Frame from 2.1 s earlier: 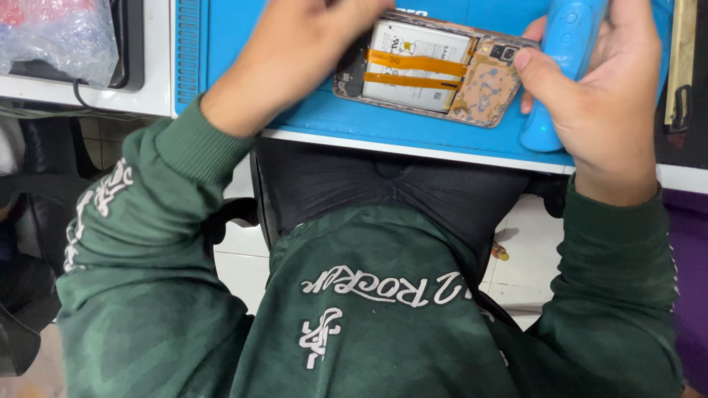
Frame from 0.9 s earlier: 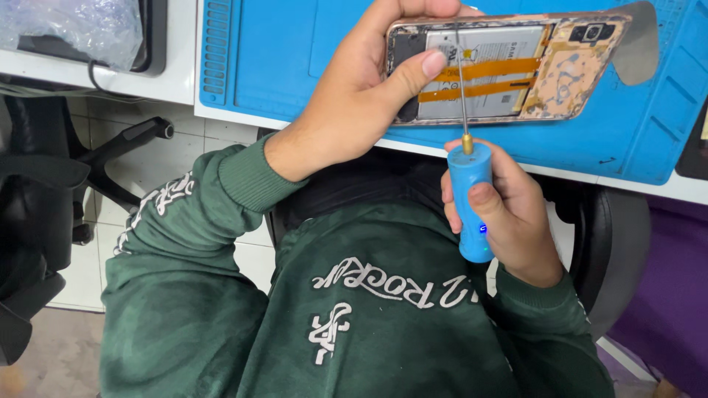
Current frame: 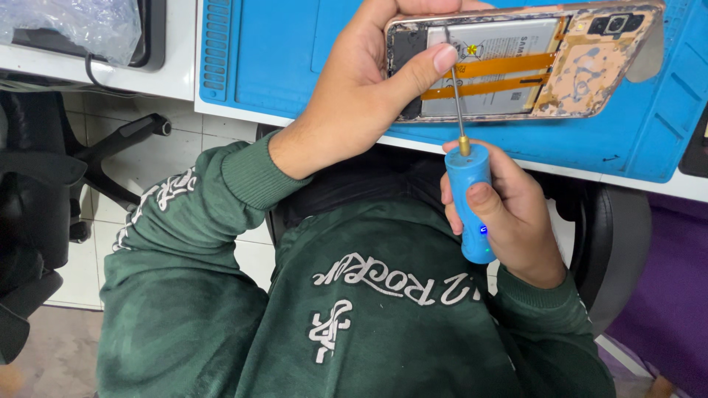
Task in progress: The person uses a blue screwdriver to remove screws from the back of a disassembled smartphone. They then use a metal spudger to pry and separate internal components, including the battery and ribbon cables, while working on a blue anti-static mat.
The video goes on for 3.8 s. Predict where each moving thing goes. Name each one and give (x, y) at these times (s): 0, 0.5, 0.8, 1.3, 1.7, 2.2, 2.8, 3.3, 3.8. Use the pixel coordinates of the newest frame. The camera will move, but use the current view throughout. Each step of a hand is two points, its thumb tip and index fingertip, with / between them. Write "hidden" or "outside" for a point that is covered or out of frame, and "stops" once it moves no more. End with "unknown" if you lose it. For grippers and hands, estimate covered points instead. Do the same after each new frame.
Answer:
opened rose-gold smartphone: (512, 66) (511, 67) (503, 80) (487, 92) (475, 111) (466, 113) (468, 114) (464, 114) (462, 110)
blue electric screwdriver: (471, 190) (472, 188) (476, 191) (528, 188) (604, 162) (607, 162) (622, 165) (609, 164) (604, 158)
left hand: (446, 58)/(445, 24) (447, 51)/(445, 24) (456, 63)/(448, 29) (465, 71)/(449, 39) (466, 83)/(449, 48) (469, 94)/(446, 56) (470, 99)/(445, 59) (470, 96)/(443, 61) (469, 86)/(445, 52)
right hand: (475, 182)/(448, 150) (479, 184)/(450, 148) (480, 189)/(456, 152) (503, 194)/(511, 157) (557, 187)/(617, 110) (573, 200)/(617, 120) (578, 207)/(626, 126) (568, 203)/(618, 125) (562, 196)/(613, 119)

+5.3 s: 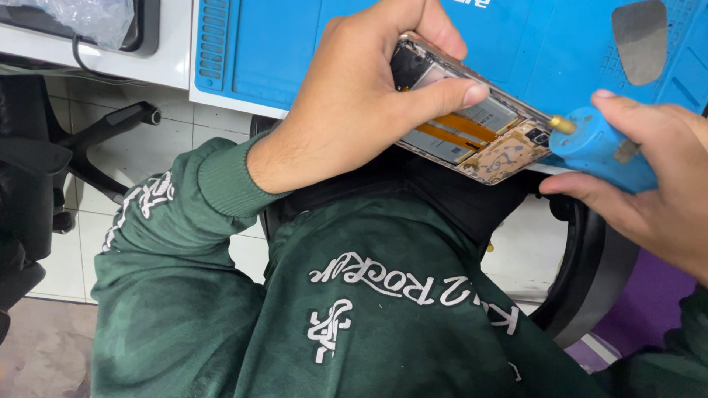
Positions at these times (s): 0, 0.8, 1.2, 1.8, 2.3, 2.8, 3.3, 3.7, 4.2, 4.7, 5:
opened rose-gold smartphone: (470, 113) (466, 119) (463, 123) (460, 123) (466, 116) (471, 114) (468, 119) (469, 120) (468, 121) (478, 105) (489, 56)
blue electric screwdriver: (597, 149) (598, 152) (591, 148) (581, 137) (597, 145) (585, 135) (599, 147) (584, 138) (588, 137) (608, 112) (619, 110)
left hand: (477, 88)/(452, 55) (484, 99)/(457, 59) (484, 102)/(457, 60) (484, 97)/(455, 62) (484, 90)/(455, 53) (485, 86)/(463, 48) (486, 89)/(460, 55) (481, 93)/(456, 58) (484, 93)/(459, 59) (468, 59)/(456, 24) (461, 11)/outside
right hand: (553, 193)/(606, 106) (553, 195)/(603, 107) (543, 188)/(595, 100) (535, 183)/(588, 91) (547, 187)/(604, 97) (534, 177)/(593, 89) (548, 188)/(607, 99) (532, 178)/(591, 89) (535, 178)/(589, 87) (549, 160)/(618, 64) (566, 148)/(632, 62)

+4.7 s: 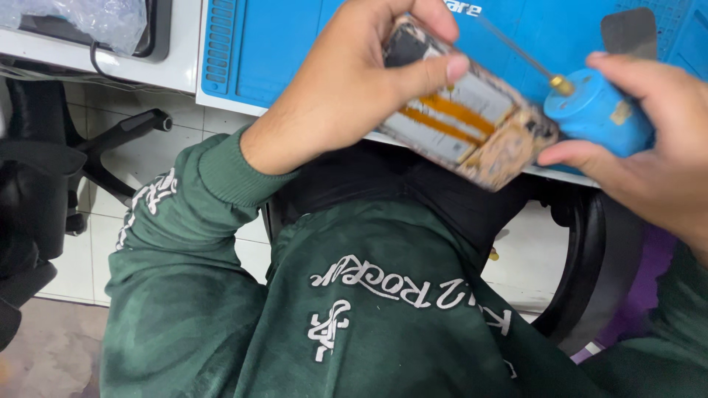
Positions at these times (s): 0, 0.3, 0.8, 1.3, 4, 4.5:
opened rose-gold smartphone: (465, 106) (475, 63) (490, 97) (514, 92) (514, 92) (520, 87)
blue electric screwdriver: (594, 112) (606, 109) (597, 120) (589, 124) (671, 74) (622, 81)
left hand: (455, 65)/(443, 35) (449, 23)/outside (456, 71)/(467, 19) (476, 58)/(489, 46) (424, 57)/outside (423, 114)/(465, 3)
right hand: (542, 160)/(598, 66) (558, 148)/(613, 64) (552, 160)/(596, 80) (546, 169)/(584, 89) (599, 107)/(677, 37) (573, 111)/(606, 48)

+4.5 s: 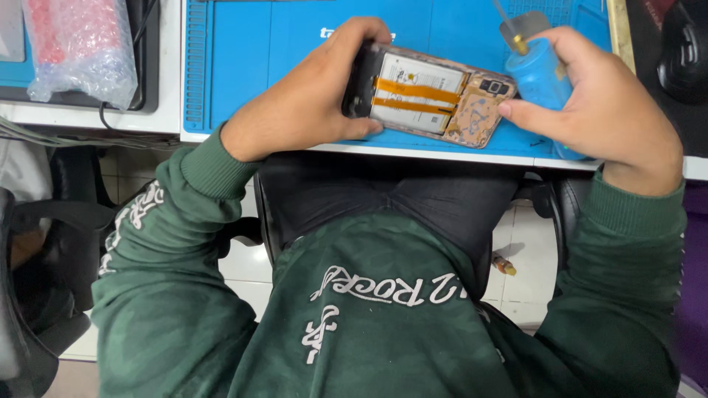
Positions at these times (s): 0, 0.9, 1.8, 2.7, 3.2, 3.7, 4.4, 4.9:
opened rose-gold smartphone: (429, 94) (322, 87) (323, 84) (343, 86) (351, 90) (354, 98) (345, 102) (346, 104)
blue electric screwdriver: (540, 80) (475, 181) (474, 178) (480, 165) stops
left hand: (379, 133)/(387, 41) (362, 55)/(376, 20) (373, 67)/(387, 33) (389, 82)/(394, 31) (383, 69)/(395, 29) (377, 70)/(382, 24) (376, 74)/(374, 30) (376, 76)/(376, 33)
right hand: (507, 111)/(521, 57) (473, 191)/(450, 148) (467, 186)/(448, 143) (468, 178)/(457, 128) (462, 176)/(456, 126) (464, 177)/(458, 125) (461, 187)/(457, 133) (461, 183)/(457, 129)

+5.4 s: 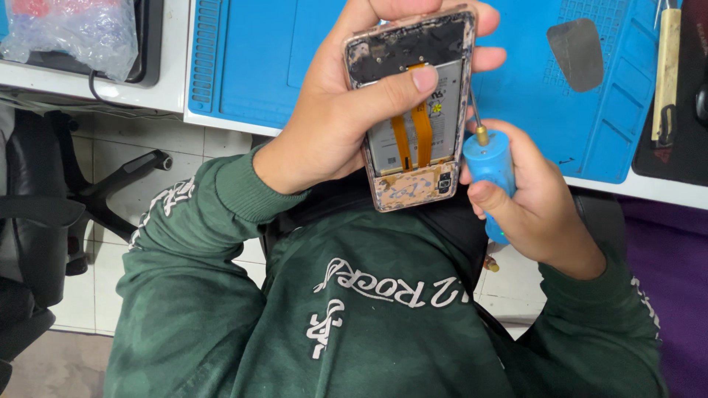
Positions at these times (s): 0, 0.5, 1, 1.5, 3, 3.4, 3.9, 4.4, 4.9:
opened rose-gold smartphone: (410, 109) (400, 105) (397, 106) (399, 106) (397, 108) (398, 109) (393, 123) (393, 133) (399, 131)
blue electric screwdriver: (490, 174) (492, 183) (486, 178) (491, 175) (501, 168) (504, 165) (557, 155) (601, 121) (602, 122)
left hand: (421, 74)/(419, 25) (420, 68)/(418, 20) (429, 66)/(411, 27) (429, 67)/(410, 27) (428, 73)/(412, 31) (428, 74)/(414, 36) (433, 86)/(429, 51) (434, 104)/(434, 64) (442, 94)/(443, 66)
right hand: (475, 186)/(473, 128) (470, 202)/(472, 142) (463, 198)/(470, 138) (465, 193)/(478, 136) (470, 187)/(491, 128) (474, 185)/(495, 126) (520, 189)/(555, 114) (565, 165)/(587, 74) (566, 168)/(587, 73)

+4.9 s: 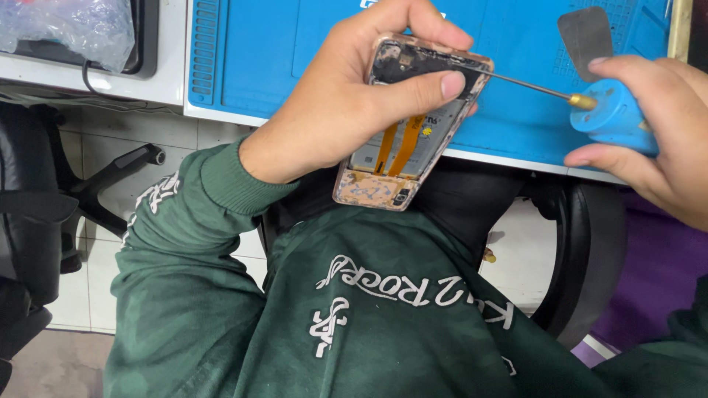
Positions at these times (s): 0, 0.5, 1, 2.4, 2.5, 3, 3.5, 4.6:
opened rose-gold smartphone: (406, 123) (398, 120) (398, 123) (411, 141) (410, 142) (413, 140) (410, 138) (400, 122)
blue electric screwdriver: (611, 114) (607, 114) (612, 122) (607, 126) (606, 125) (586, 121) (582, 116) (613, 138)
left hand: (452, 84)/(454, 53) (455, 86)/(436, 59) (458, 84)/(436, 64) (466, 106)/(443, 87) (464, 108)/(445, 87) (464, 98)/(445, 81) (459, 94)/(445, 76) (453, 79)/(433, 49)
right hand: (571, 161)/(598, 63) (568, 161)/(593, 64) (574, 165)/(603, 69) (567, 170)/(601, 71) (567, 168)/(600, 69) (543, 164)/(578, 65) (558, 164)/(601, 78) (566, 178)/(608, 81)

